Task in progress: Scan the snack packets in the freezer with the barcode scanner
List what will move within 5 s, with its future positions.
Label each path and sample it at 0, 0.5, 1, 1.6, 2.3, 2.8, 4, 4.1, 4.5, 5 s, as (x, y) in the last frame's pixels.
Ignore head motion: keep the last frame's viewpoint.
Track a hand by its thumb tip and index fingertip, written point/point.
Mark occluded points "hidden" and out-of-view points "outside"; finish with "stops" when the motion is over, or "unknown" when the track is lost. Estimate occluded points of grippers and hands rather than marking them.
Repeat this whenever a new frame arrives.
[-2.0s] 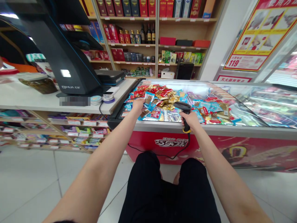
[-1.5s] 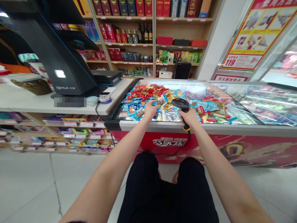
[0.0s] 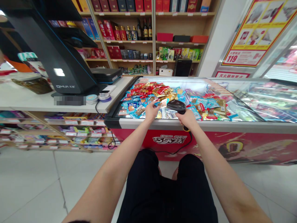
black and yellow barcode scanner: (179, 110) (180, 109) (181, 108) (213, 105) (215, 106) (186, 106) (171, 107) (171, 108) (171, 109) (174, 108)
blue snack packet with clear window: (161, 103) (161, 103) (163, 103) (185, 101) (198, 100) hidden hidden hidden hidden hidden
left hand: (159, 106)/(160, 103) (160, 106)/(160, 102) (162, 105)/(162, 102) (187, 98)/(182, 98) (185, 111)/(182, 101) (147, 105)/(143, 99) (151, 108)/(149, 104) (154, 108)/(152, 104) stops
right hand: (176, 114)/(177, 114) (177, 114)/(177, 114) (179, 113)/(180, 114) (205, 107)/(209, 109) (207, 108)/(210, 109) (180, 108)/(184, 109) (166, 113)/(170, 113) stops

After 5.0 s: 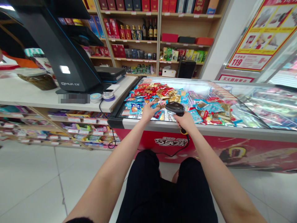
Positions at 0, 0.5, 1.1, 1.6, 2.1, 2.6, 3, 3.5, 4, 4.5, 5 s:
black and yellow barcode scanner: (179, 111) (181, 111) (221, 108) (219, 110) (189, 111) (174, 112) (177, 111) (178, 112) (177, 111) (178, 111) (202, 111)
blue snack packet with clear window: (160, 105) (163, 106) (200, 98) hidden hidden hidden hidden hidden hidden hidden hidden
light blue snack packet: hidden hidden hidden hidden hidden hidden (153, 102) (157, 104) (158, 103) (159, 103) (174, 106)
left hand: (159, 108)/(158, 105) (163, 108)/(162, 104) (199, 100)/(197, 97) (188, 103)/(190, 100) (156, 108)/(158, 108) (159, 117)/(155, 113) (150, 104)/(152, 104) (158, 102)/(154, 101) (158, 101)/(155, 100) (159, 102)/(157, 100) (172, 107)/(170, 104)

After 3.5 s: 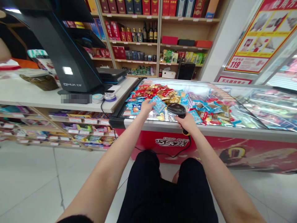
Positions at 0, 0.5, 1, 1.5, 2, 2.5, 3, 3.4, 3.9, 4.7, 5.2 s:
black and yellow barcode scanner: (179, 112) (178, 112) (178, 112) (202, 112) (229, 112) (224, 112) (227, 112) (205, 110) (180, 109) (177, 111) (174, 112)
light blue snack packet: (158, 104) (159, 104) (159, 104) (175, 107) (208, 107) (209, 113) hidden hidden hidden hidden hidden
light blue snack packet: hidden hidden hidden hidden (137, 107) (137, 107) (137, 107) (137, 107) (142, 106) (150, 104) (155, 103)
left hand: (158, 103)/(155, 102) (159, 102)/(156, 100) (160, 102)/(158, 101) (172, 107)/(171, 104) (204, 110)/(203, 100) (211, 121)/(202, 107) (217, 118)/(205, 102) (186, 111)/(180, 98) (144, 110)/(137, 105) (152, 102)/(148, 102) (159, 104)/(155, 102)

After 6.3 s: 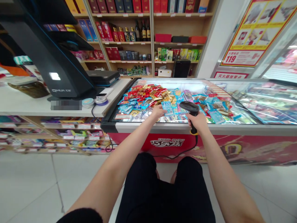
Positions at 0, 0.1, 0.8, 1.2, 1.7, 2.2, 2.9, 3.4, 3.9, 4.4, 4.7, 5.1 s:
black and yellow barcode scanner: (191, 111) (199, 110) (207, 112) (187, 111) (173, 112) (172, 112) (170, 112) (172, 112) (185, 114) (220, 113) (213, 115) (197, 113)
light blue snack packet: (167, 109) (175, 109) (194, 113) (194, 113) (194, 113) (194, 113) (194, 113) (194, 113) hidden hidden hidden hidden
blue snack packet with clear window: hidden hidden hidden hidden (146, 107) (147, 104) (152, 106) (154, 105) (166, 109) (197, 109) (198, 113) (198, 114)
left hand: (169, 113)/(167, 108) (177, 113)/(176, 108) (181, 111)/(183, 106) (153, 104)/(154, 99) (146, 110)/(148, 104) (147, 108)/(146, 105) (152, 109)/(152, 106) (153, 109)/(154, 106) (164, 112)/(164, 109) (193, 114)/(192, 106) (191, 117)/(192, 111) (168, 109)/(170, 105)
right hand: (185, 115)/(189, 116) (192, 113)/(196, 115) (200, 114)/(204, 116) (182, 115)/(186, 116) (168, 117)/(173, 116) (167, 117)/(172, 117) (166, 118)/(170, 117) (168, 118)/(172, 118) (180, 117)/(185, 119) (211, 114)/(215, 117) (205, 116)/(209, 120) (191, 116)/(195, 117)

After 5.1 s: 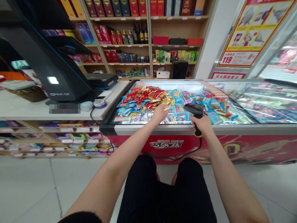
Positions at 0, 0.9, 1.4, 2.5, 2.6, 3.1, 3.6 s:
black and yellow barcode scanner: (195, 114) (175, 114) (176, 114) (176, 112) (176, 112) (178, 110) (176, 103)
light blue snack packet: hidden hidden (132, 107) (159, 106) (159, 106) (161, 103) (161, 100)
left hand: (167, 110)/(168, 107) (134, 112)/(131, 108) (133, 110)/(131, 108) (157, 110)/(158, 107) (157, 110)/(157, 106) (158, 106)/(160, 103) (159, 102)/(159, 100)
right hand: (189, 117)/(193, 118) (169, 119)/(174, 119) (170, 118)/(176, 119) (171, 116)/(175, 117) (171, 117)/(175, 117) (170, 111)/(175, 113) (171, 103)/(175, 104)

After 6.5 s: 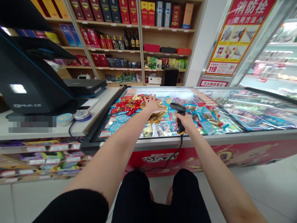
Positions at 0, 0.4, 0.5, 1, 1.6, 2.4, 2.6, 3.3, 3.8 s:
black and yellow barcode scanner: (179, 113) (175, 110) (177, 110) (179, 109) (178, 107) (176, 111) (177, 111) (175, 112) (173, 111)
small gold snack packet: hidden hidden hidden hidden hidden hidden (145, 102) (147, 105) (152, 105)
bunch of gold snack packets: (154, 112) (151, 114) (146, 117) (147, 120) (146, 126) stops
left hand: (166, 110)/(161, 101) (162, 119)/(159, 110) (157, 123)/(157, 114) (166, 106)/(164, 100) (158, 111)/(159, 109) (154, 111)/(151, 105) (149, 106)/(144, 104) (149, 108)/(148, 108) (156, 109)/(153, 109)
right hand: (174, 114)/(177, 116) (170, 111)/(174, 112) (171, 111)/(175, 112) (175, 108)/(178, 112) (173, 108)/(176, 110) (170, 112)/(174, 113) (171, 112)/(175, 113) (168, 114)/(173, 115) (166, 114)/(172, 115)

